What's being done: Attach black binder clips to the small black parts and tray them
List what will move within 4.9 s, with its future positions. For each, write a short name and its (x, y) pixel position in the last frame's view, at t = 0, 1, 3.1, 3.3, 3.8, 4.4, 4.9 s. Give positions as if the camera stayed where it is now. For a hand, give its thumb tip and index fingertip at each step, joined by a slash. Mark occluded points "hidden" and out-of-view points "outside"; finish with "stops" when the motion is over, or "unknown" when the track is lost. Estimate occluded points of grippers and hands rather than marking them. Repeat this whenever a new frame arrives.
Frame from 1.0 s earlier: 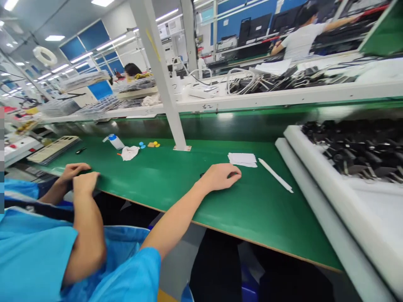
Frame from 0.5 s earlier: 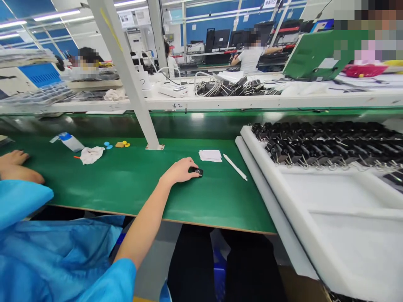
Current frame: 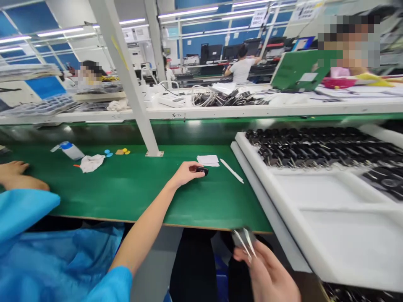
small black square part with ring mark: (201, 170) (213, 179) (200, 175) (201, 174) (204, 174) (212, 180) (211, 182)
black binder clip: hidden (219, 183) (195, 173) (195, 172) (196, 171) (202, 177) (203, 179)
black binder clip: hidden hidden (201, 253) (216, 189) (217, 191) (219, 182) (218, 185)
left hand: (205, 175)/(204, 170) (218, 181)/(215, 176) (208, 178)/(208, 173) (207, 177)/(206, 171) (207, 175)/(207, 169) (213, 180)/(213, 174) (215, 184)/(216, 180)

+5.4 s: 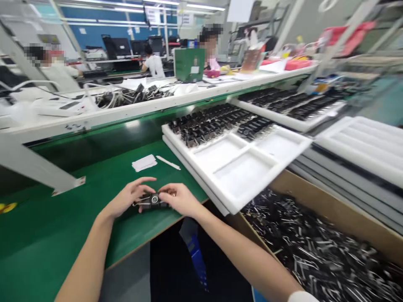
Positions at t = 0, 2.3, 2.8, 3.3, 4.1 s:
small black square part with ring mark: (154, 200) hidden (237, 139) stops
small black square part with ring mark: hidden (155, 187) (166, 180) (148, 178) (148, 179)
black binder clip: hidden hidden hidden (178, 246) (157, 177)
left hand: (147, 184)/(156, 179) (145, 183)/(147, 183) (170, 181)/(167, 179) (154, 178)/(151, 173) (153, 176)/(153, 172)

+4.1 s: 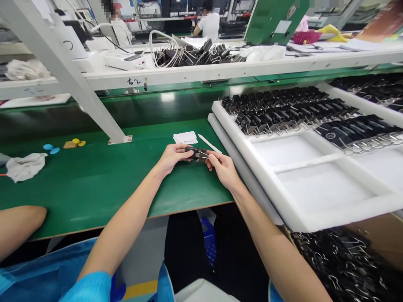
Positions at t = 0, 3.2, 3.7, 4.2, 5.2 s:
black binder clip: (199, 154) (184, 158) stops
black binder clip: hidden hidden hidden (285, 261) (200, 144)

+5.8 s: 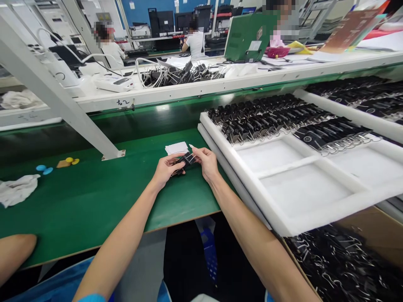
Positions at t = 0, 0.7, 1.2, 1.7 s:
small black square part with ring mark: (182, 162) (180, 163) (253, 190) (307, 135)
black binder clip: (177, 170) (174, 166) (234, 176) (295, 132)
black binder clip: (190, 159) (187, 161) (269, 203) (317, 141)
left hand: (187, 163)/(186, 154) (180, 156)/(179, 151) (182, 153)/(187, 156) (185, 155)/(188, 157)
right hand: (193, 148)/(195, 154) (188, 154)/(191, 155) (272, 206)/(257, 190) (309, 143)/(310, 139)

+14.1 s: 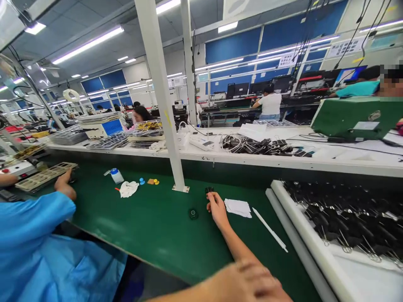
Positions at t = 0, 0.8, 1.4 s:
small black square part with ring mark: (193, 213) (193, 211) (201, 198)
black binder clip: (209, 192) (209, 202) (208, 202)
left hand: outside/(264, 288) (196, 214)/(194, 209) (201, 195)/(199, 191)
right hand: (209, 191)/(208, 194) (213, 199)/(211, 206) (213, 202)/(209, 200)

